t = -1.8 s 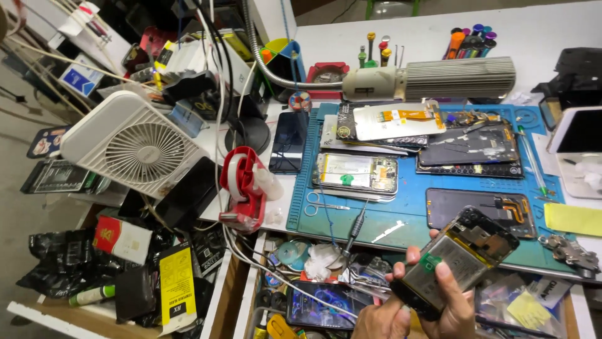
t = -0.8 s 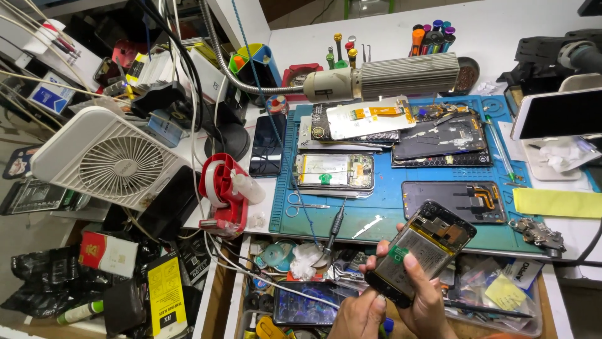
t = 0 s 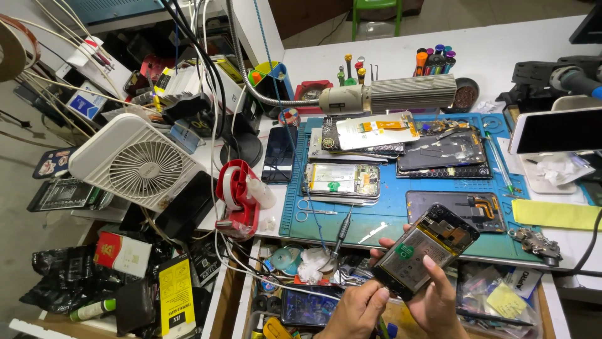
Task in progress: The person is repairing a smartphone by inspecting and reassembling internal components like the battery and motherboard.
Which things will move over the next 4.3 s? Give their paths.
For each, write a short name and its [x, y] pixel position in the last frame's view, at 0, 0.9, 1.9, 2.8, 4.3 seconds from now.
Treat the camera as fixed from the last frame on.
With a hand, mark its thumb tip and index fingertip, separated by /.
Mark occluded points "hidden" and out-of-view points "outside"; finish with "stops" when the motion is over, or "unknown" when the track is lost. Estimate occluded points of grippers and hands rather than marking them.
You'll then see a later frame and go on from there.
right hand: [426, 259]/[406, 229] [452, 255]/[405, 228] [454, 255]/[404, 227] [454, 256]/[404, 227] [410, 254]/[401, 224]

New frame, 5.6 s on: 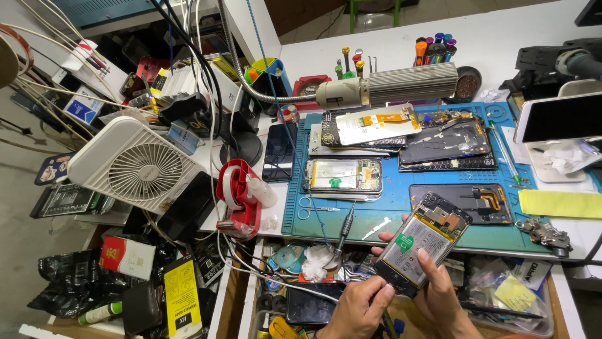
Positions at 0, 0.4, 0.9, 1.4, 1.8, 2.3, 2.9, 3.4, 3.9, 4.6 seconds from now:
right hand: [420, 251]/[406, 219] [424, 250]/[407, 218] [428, 251]/[407, 219] [429, 251]/[408, 220] [430, 252]/[407, 220] [432, 251]/[408, 220] [434, 250]/[408, 220] [434, 251]/[408, 221] [434, 251]/[407, 220] [418, 251]/[406, 228]

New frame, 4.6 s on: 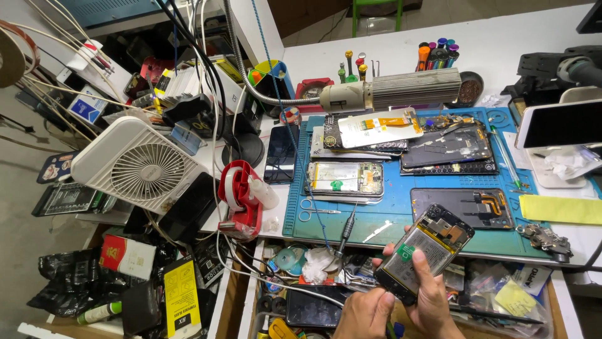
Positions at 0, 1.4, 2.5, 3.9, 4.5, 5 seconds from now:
opened smartphone with exposed battery: [423, 254] [419, 250] [462, 247] [437, 280] stops
white charging cable: [299, 289] [296, 288] [236, 279] [247, 292] stops
thin metal pry blade: [376, 232] [376, 232] [376, 232] [425, 251] [428, 259] [389, 247]
left hand: [391, 292]/[380, 311] [390, 280]/[383, 312] [215, 273]/[213, 258] [426, 253]/[428, 250] [432, 266]/[430, 256] [405, 254]/[395, 230]
right hand: [418, 254]/[407, 231] [419, 245]/[400, 228] [462, 248]/[447, 227] [434, 267]/[430, 252] [443, 261]/[424, 248] [447, 258]/[430, 253]

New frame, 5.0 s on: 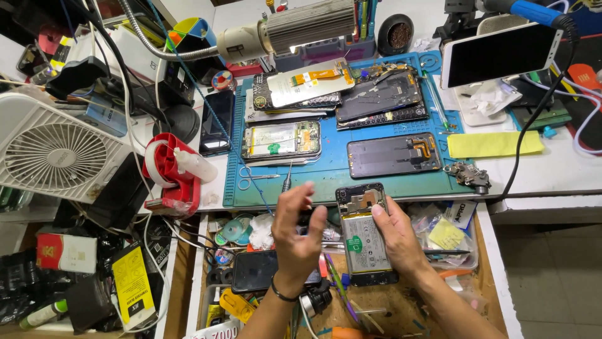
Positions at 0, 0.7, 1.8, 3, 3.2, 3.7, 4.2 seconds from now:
thin metal pry blade: [309, 204] hidden [355, 219] [352, 219] [319, 197] [332, 181] hidden
left hand: [322, 209]/[313, 186] [355, 217]/[356, 207] [350, 220]/[351, 223] [347, 218]/[347, 219] [317, 204]/[315, 200] [331, 182]/[330, 179] [390, 180]/[399, 135]
right hand: [374, 209]/[361, 207] [380, 209]/[359, 214] [377, 219]/[354, 203] [377, 221]/[374, 199] [379, 216]/[386, 196] [387, 218]/[393, 190] [379, 219]/[374, 190]

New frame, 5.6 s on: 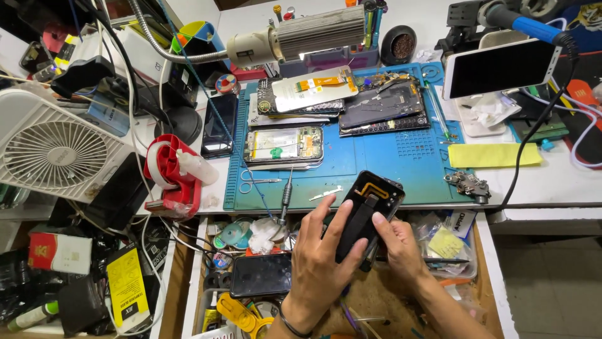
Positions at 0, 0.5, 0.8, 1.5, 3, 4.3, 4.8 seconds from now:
opened smartphone with exposed battery: [373, 243] [356, 233] [369, 246] [365, 222] [374, 230] [374, 229] [382, 232]
black phone back cover: [365, 220] [351, 237] [363, 224] [373, 234] [371, 225] stops
left hand: [363, 237]/[348, 203] [333, 223]/[332, 219] [348, 237]/[347, 216] [375, 282]/[374, 221] [371, 267]/[365, 205] stops
right hand: [374, 216]/[367, 243] [360, 228]/[362, 253] [375, 219]/[357, 221] [375, 216]/[361, 210] [386, 217]/[376, 195] stops

